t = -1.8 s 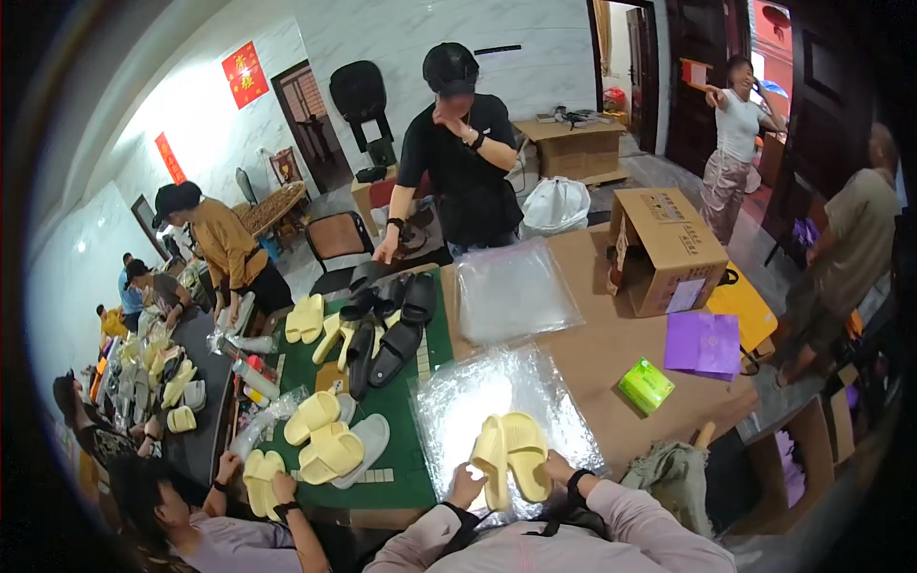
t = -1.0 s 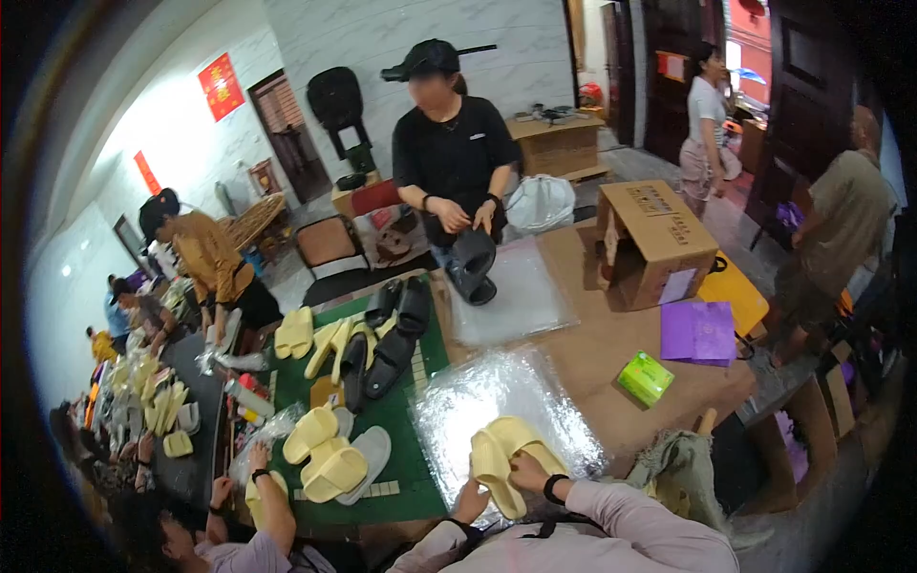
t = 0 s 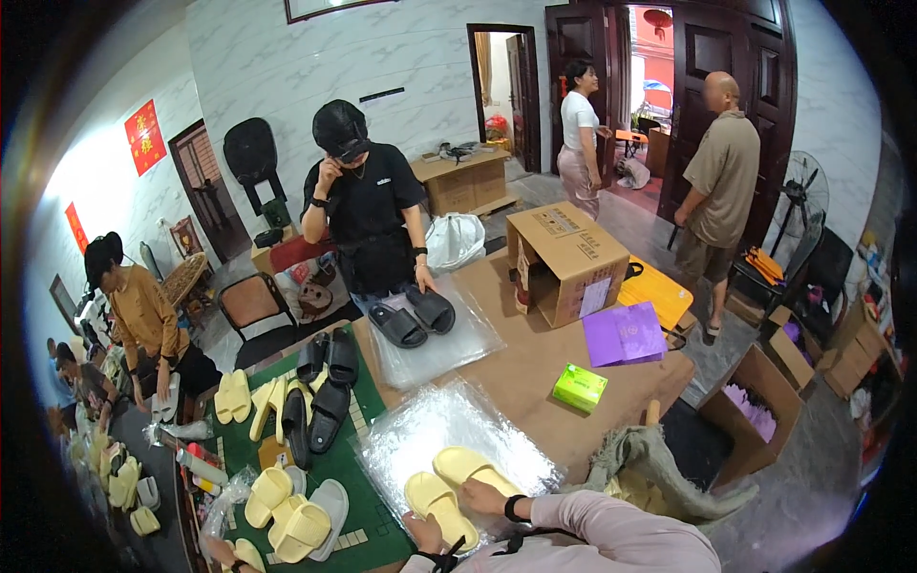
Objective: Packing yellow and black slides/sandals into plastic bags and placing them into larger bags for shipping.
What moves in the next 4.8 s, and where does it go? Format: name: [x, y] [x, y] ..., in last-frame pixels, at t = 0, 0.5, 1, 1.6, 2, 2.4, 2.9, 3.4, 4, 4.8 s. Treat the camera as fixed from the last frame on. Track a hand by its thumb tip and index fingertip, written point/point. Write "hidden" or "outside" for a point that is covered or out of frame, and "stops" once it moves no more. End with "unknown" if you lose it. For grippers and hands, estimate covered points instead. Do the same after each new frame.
pair of yellow slides: [458, 496] [464, 482] [460, 492] [503, 456] [494, 463] [486, 485] [498, 507] [501, 482] [487, 475] [459, 474]
left hand: [428, 515]/[416, 512] [442, 503]/[438, 498] [482, 524]/[478, 506] [478, 526]/[478, 510] [479, 523]/[475, 516] [461, 509]/[458, 501] [453, 498]/[441, 486] [468, 494]/[457, 479] [472, 501]/[466, 477] [489, 511]/[487, 493]
right hand: [465, 496]/[460, 490] [460, 489]/[453, 486] [465, 489]/[460, 489] [522, 465]/[518, 459] [518, 472]/[512, 469] [512, 484]/[504, 479] [518, 493]/[507, 498] [523, 485]/[512, 487] [499, 493]/[491, 488] [489, 497]/[475, 483]

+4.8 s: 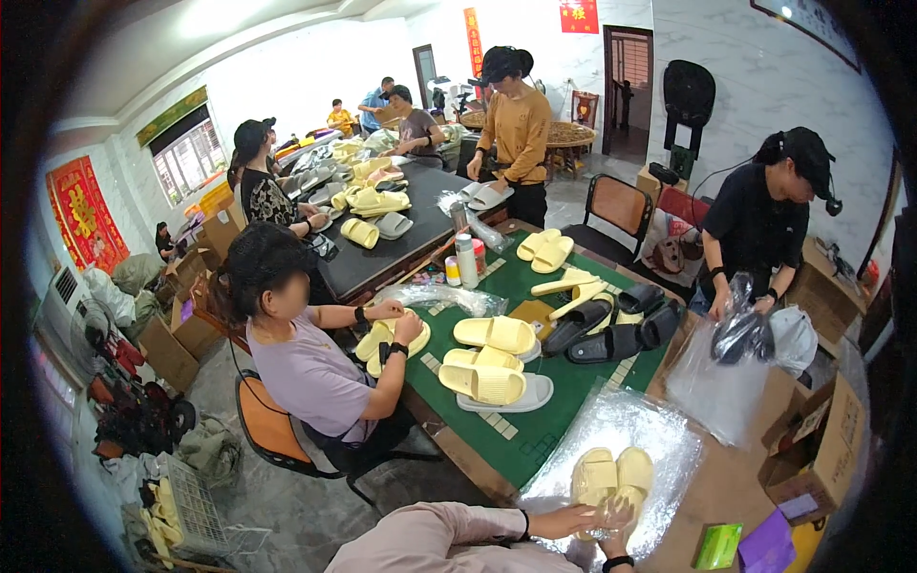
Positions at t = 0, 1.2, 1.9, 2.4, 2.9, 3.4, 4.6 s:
pair of yellow slides: [612, 488] [600, 484] [605, 487] [614, 476] [615, 474] [624, 479] [628, 480]
left hand: [584, 531]/[603, 522] [536, 511]/[563, 495] [565, 519]/[576, 496] [553, 520]/[582, 505] [559, 515]/[578, 505] [584, 524]/[595, 522] [559, 527]/[580, 518]
right hand: [595, 523]/[607, 506] [569, 532]/[575, 533] [561, 543]/[560, 536] [564, 539]/[568, 525] [595, 527]/[614, 506] [562, 545]/[605, 503] [629, 522]/[636, 510]

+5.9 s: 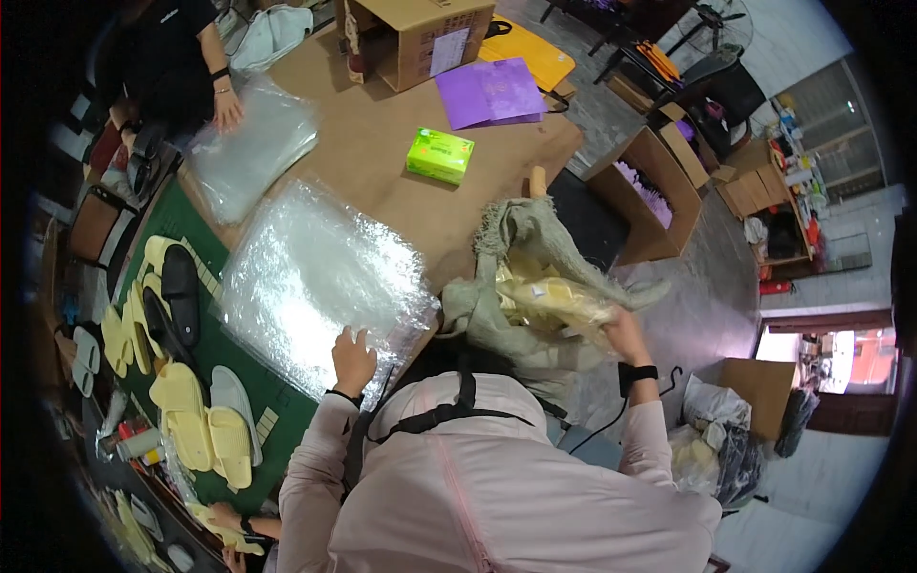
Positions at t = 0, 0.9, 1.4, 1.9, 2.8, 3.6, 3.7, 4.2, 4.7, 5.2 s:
pair of yellow slides: [556, 302] [524, 291] [524, 291] [524, 291] hidden hidden hidden hidden hidden hidden
clear plastic bag: [559, 304] [525, 294] [525, 294] [525, 294] hidden hidden hidden hidden hidden hidden
pair of yellow slides: [229, 446] [229, 446] [229, 446] [229, 446] [229, 446] [224, 412] [209, 412] [170, 408] [241, 357] [302, 330]
left hand: [371, 351]/[362, 329] [370, 356]/[365, 339] [371, 357]/[367, 341] [374, 354]/[367, 338] [279, 390]/[254, 398] [214, 393]/[209, 396] [199, 395]/[195, 398] [168, 394]/[162, 384] [245, 339]/[229, 317] [314, 316]/[295, 319]
right hand: [598, 320]/[597, 306] [577, 330]/[580, 316] [481, 357]/[479, 332] [502, 351]/[491, 337] [391, 336]/[376, 329] [407, 332]/[383, 330] [401, 341]/[379, 332] [403, 345]/[398, 342] [403, 348]/[378, 335] [402, 350]/[375, 336]

